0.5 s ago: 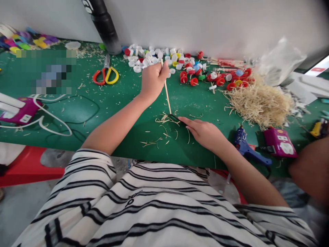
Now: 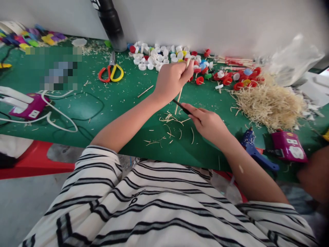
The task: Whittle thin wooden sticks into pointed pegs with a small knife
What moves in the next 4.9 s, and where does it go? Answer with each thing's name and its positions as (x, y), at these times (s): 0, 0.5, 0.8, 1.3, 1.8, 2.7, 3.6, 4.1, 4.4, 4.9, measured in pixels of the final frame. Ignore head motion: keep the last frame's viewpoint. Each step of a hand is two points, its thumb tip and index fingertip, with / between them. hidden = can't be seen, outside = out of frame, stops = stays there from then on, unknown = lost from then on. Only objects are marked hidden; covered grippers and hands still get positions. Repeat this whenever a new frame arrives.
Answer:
thin wooden stick: (181, 88) (180, 87) (182, 88) (183, 87) (184, 87) (182, 85) (182, 86) (182, 86) (190, 92) (185, 94)
red utility knife: (185, 110) (187, 109) (191, 115) (188, 114) (190, 115) (189, 118) (189, 120) (186, 119) (187, 122) (187, 122)
left hand: (202, 64)/(175, 79) (198, 62)/(173, 78) (206, 60)/(179, 79) (203, 55)/(182, 78) (201, 56)/(180, 76) (196, 56)/(178, 76) (195, 60)/(179, 79) (197, 62)/(178, 79) (213, 68)/(192, 84) (208, 67)/(186, 83)
right hand: (191, 116)/(183, 104) (194, 115)/(186, 102) (195, 119)/(187, 106) (194, 119)/(185, 108) (195, 120)/(187, 108) (194, 122)/(185, 111) (194, 125)/(186, 114) (191, 123)/(182, 112) (194, 128)/(185, 116) (195, 129)/(186, 118)

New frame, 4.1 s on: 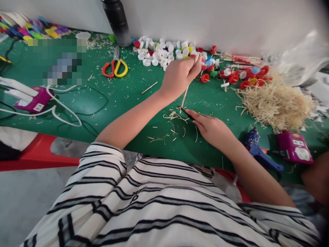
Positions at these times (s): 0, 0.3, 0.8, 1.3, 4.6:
thin wooden stick: (189, 83) (197, 89) (192, 91) (190, 88) (190, 90)
red utility knife: (190, 117) (191, 120) (192, 120) (201, 118) (209, 111)
left hand: (207, 58)/(184, 76) (223, 64)/(199, 81) (218, 63)/(193, 80) (211, 59)/(190, 80) (212, 62)/(192, 83)
right hand: (195, 121)/(186, 110) (198, 126)/(189, 114) (199, 127)/(190, 116) (206, 125)/(195, 110) unknown

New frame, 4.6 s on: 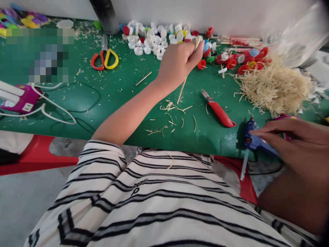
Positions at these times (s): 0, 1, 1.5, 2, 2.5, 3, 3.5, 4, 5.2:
thin wooden stick: (186, 77) (187, 77) (187, 76) (186, 77) (187, 75) (187, 76) (186, 76) (184, 71) (178, 65)
curled wood shaving: (172, 162) (172, 156) (182, 139) (191, 122) (193, 117) (192, 118) (192, 118) hidden hidden
left hand: (209, 40)/(188, 69) (207, 39)/(186, 66) (206, 40)/(185, 66) (207, 40)/(185, 66) (206, 39)/(186, 66) (207, 40)/(186, 67) (211, 41)/(188, 69) (203, 36)/(185, 70) (188, 39)/(173, 60)

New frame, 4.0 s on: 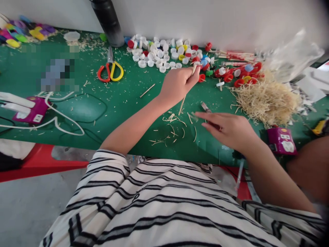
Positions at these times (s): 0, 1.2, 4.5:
thin wooden stick: (186, 92) (180, 85) (186, 89)
red utility knife: (208, 111) (215, 120) (219, 120)
left hand: (203, 68)/(186, 89) (190, 64)/(175, 81) (198, 66)/(180, 84)
right hand: (206, 123)/(198, 108) (217, 120)/(219, 122) unknown

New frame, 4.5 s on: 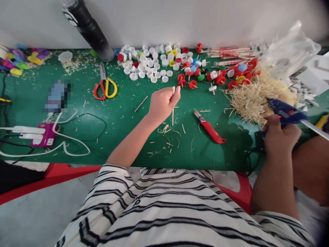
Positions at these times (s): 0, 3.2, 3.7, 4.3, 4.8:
blue hot glue gun: hidden hidden (259, 143) (238, 150) (235, 152)
left hand: (181, 88)/(167, 103) (183, 90)/(168, 103) (184, 91)/(170, 105) (184, 91)/(171, 106) (186, 92)/(173, 107)

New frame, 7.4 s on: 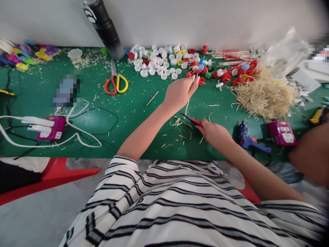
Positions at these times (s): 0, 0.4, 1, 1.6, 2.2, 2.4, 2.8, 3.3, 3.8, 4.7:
thin wooden stick: (189, 98) (194, 101) (195, 106) (196, 106) (196, 105) (194, 103) (192, 102) (172, 85) (180, 105) (139, 66)
red utility knife: (196, 122) (198, 125) (199, 128) (201, 128) (211, 127) (225, 123) (226, 122) (214, 116) (222, 91) (139, 56)
left hand: (202, 76)/(190, 94) (206, 81)/(194, 96) (209, 87)/(198, 100) (209, 88)/(198, 100) (209, 86)/(197, 101) (206, 84)/(193, 100) (204, 82)/(190, 98) (183, 55)/(172, 79) (204, 73)/(188, 99) outside/(144, 48)
right hand: (197, 127)/(202, 128) (199, 130)/(205, 131) (201, 132)/(206, 133) (203, 133)/(209, 134) (211, 132)/(215, 134) (218, 129)/(222, 130) (211, 131)/(218, 131) (208, 125)/(208, 124) (217, 103)/(216, 89) (161, 157)/(155, 136)

